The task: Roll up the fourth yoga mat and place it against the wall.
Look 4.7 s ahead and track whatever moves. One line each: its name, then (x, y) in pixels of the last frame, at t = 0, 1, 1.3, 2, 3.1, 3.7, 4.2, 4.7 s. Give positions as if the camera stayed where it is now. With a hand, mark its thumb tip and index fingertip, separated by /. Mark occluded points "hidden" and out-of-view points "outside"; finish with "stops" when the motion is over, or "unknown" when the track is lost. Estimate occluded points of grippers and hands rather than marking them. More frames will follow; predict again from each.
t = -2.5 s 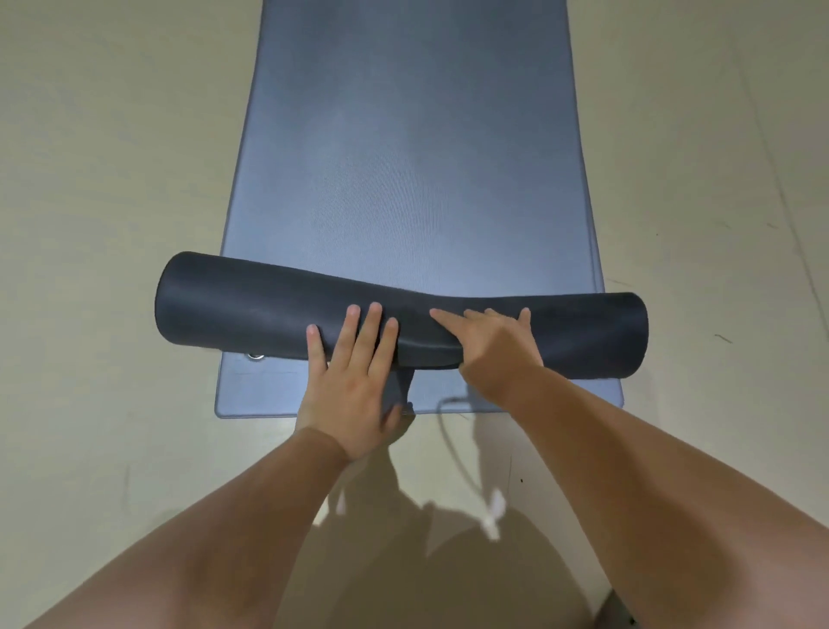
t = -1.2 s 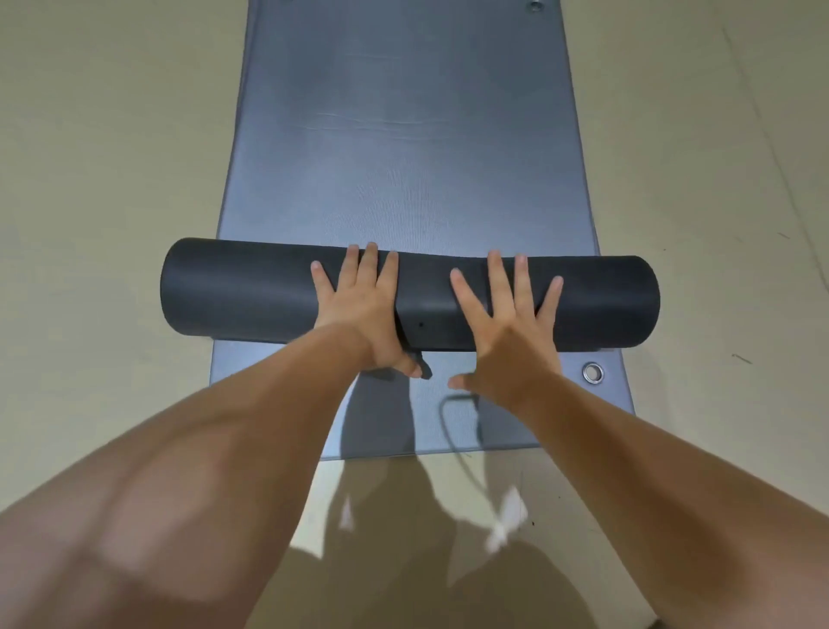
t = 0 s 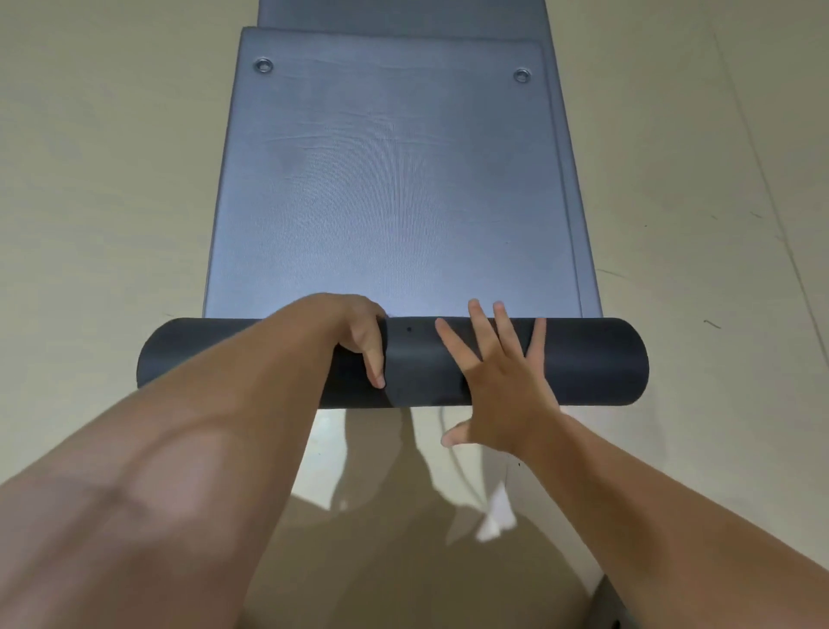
gray and black yoga mat: (404, 331) (406, 278) (410, 287) (427, 329) (420, 254) (424, 234) (425, 370) (420, 342)
left hand: (375, 390)/(386, 353) (419, 349)/(400, 244) (402, 346)/(390, 261) (402, 390)/(408, 326) (427, 315)/(402, 195) (392, 276)/(404, 200) (386, 417)/(402, 348) (392, 375)/(409, 274)
right hand: (435, 435)/(444, 313) (473, 342)/(432, 247) (477, 338)/(429, 257) (472, 420)/(460, 298) (452, 340)/(461, 222) (466, 284)/(450, 197) (468, 428)/(451, 326) (435, 419)/(463, 343)

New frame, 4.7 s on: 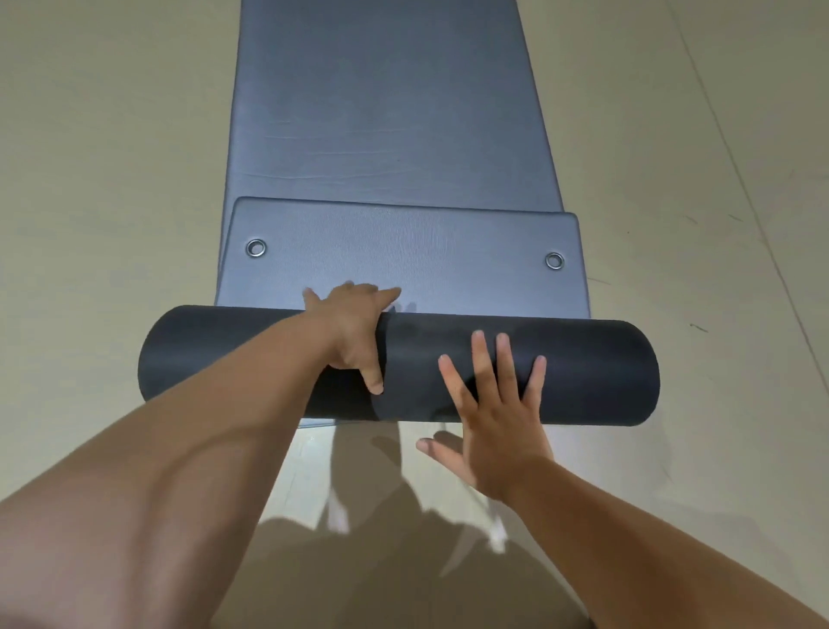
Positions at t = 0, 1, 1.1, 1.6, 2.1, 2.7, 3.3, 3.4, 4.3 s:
gray and black yoga mat: (404, 357) (409, 248) (411, 237) (413, 222) (406, 323) (401, 349) (388, 372) (396, 365) hidden
left hand: (376, 392)/(391, 288) (421, 302)/(401, 181) (418, 300)/(405, 177) (390, 260)/(402, 185) (374, 356)/(396, 290) (372, 380)/(374, 281) (382, 347)/(307, 338) (388, 352)/(352, 355) unknown
right hand: (421, 436)/(448, 356) (431, 335)/(459, 214) (435, 312)/(458, 190) (452, 267)/(449, 180) (445, 369)/(449, 284) (428, 393)/(428, 289) (363, 393)/(412, 343) (373, 385)/(417, 333) unknown

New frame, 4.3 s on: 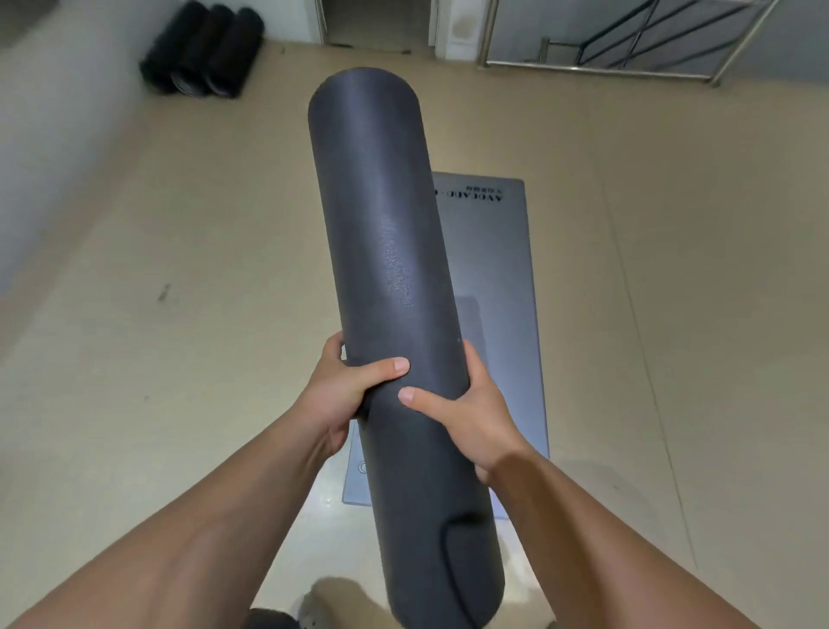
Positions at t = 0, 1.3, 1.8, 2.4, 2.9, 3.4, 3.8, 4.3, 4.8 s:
gray and black yoga mat: (405, 344) outside outside outside outside (101, 33) (83, 25) (75, 22) outside
left hand: (406, 369)/(375, 333) outside outside outside (126, 69)/(128, 74) (135, 111)/(143, 123) (113, 120)/(114, 115) (109, 107)/(111, 105) (100, 83)/(97, 86)
right hand: (401, 396)/(432, 341) outside outside outside (114, 67)/(147, 76) (126, 115)/(161, 123) (111, 118)/(149, 117) (111, 121)/(131, 110) (133, 95)/(155, 97)

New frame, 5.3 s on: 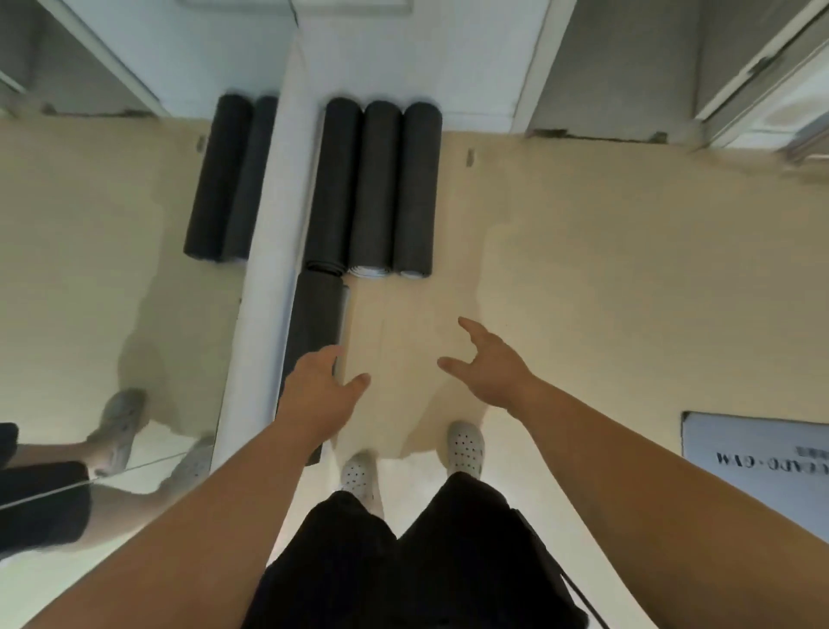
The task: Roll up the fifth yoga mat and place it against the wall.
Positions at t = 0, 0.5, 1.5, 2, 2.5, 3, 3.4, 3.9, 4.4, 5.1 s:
gray and black yoga mat with logo: (767, 460) (767, 460) (767, 460) (767, 460) (767, 460) (767, 460) (767, 460) (767, 460) outside outside
left hand: (366, 372)/(340, 344) (558, 445)/(535, 384) outside outside outside outside outside outside outside outside
right hand: (438, 357)/(460, 316) (693, 571)/(757, 533) outside outside outside outside outside outside outside outside

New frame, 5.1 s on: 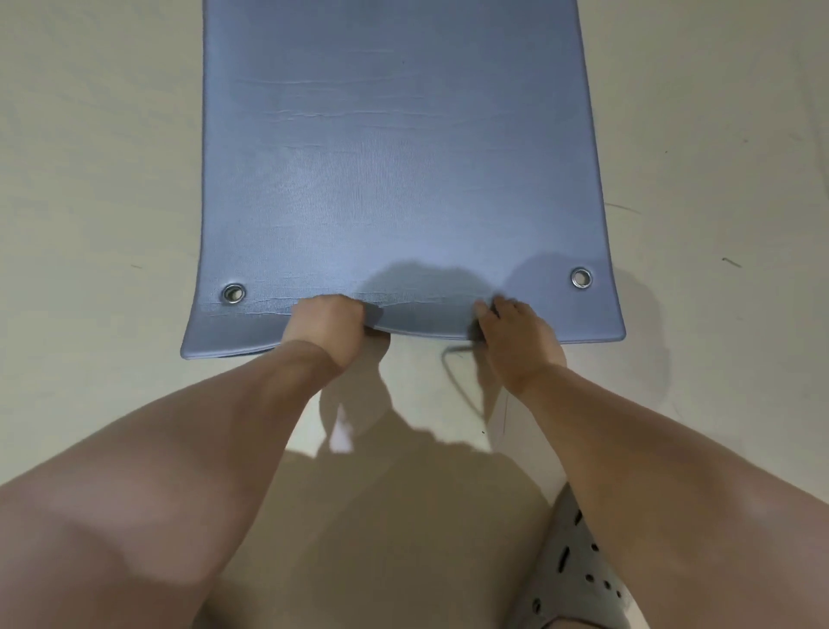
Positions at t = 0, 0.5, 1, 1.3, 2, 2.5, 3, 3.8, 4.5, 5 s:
gray and black yoga mat with logo: (399, 156) (384, 140) (390, 153) (389, 153) (390, 163) (387, 167) (384, 172) (388, 192) stops
left hand: (356, 322)/(363, 315) (304, 287)/(294, 305) (351, 356)/(351, 288) (349, 325)/(346, 264) (345, 346)/(341, 289) (325, 318)/(346, 273) (319, 349)/(318, 346) (326, 287)/(326, 268) (359, 314)/(355, 264) (336, 300)/(351, 258)
right hand: (490, 332)/(483, 306) (448, 288)/(476, 310) (439, 270)/(463, 284) (432, 302)/(420, 277) (415, 311)/(403, 270) (435, 313)/(401, 266) (449, 346)/(409, 338) (405, 370)/(403, 284) (402, 315)/(398, 249) (409, 292)/(394, 253)

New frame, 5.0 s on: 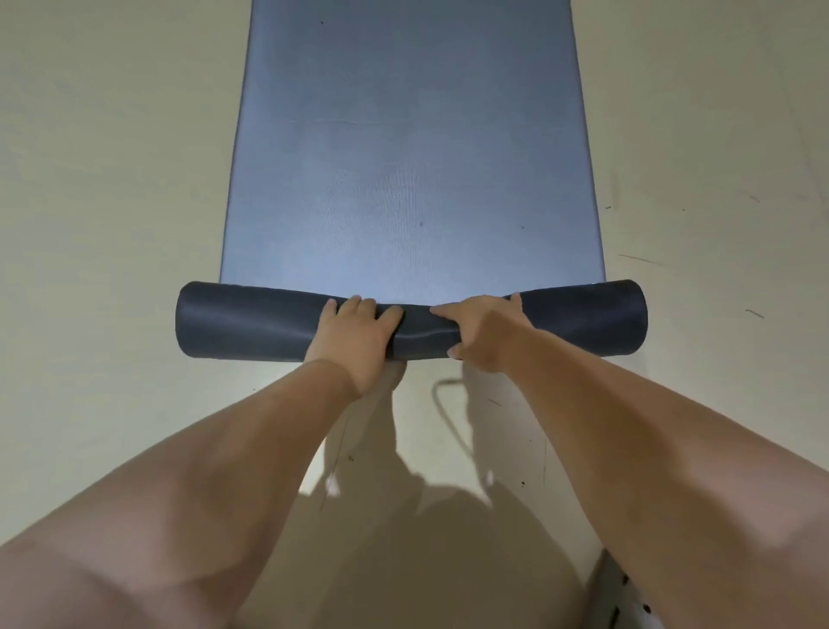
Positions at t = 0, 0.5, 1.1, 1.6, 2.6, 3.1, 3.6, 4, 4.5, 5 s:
gray and black yoga mat with logo: (414, 240) (419, 285) (426, 287) (421, 266) (422, 223) (425, 219) (413, 301) (416, 296) (419, 292) (420, 266)
left hand: (382, 351)/(395, 309) (384, 352)/(385, 361) (414, 427)/(410, 350) (422, 393)/(413, 277) (399, 308)/(396, 234) (380, 273)/(403, 217) (382, 388)/(391, 347) (415, 425)/(404, 314) (416, 370)/(409, 270) (408, 341)/(405, 254)
right hand: (451, 343)/(434, 305) (463, 412)/(438, 364) (462, 365)/(443, 344) (437, 379)/(453, 309) (476, 299)/(457, 226) (481, 277)/(449, 216) (463, 389)/(434, 354) (460, 380)/(438, 329) (461, 399)/(462, 310) (479, 335)/(453, 247)

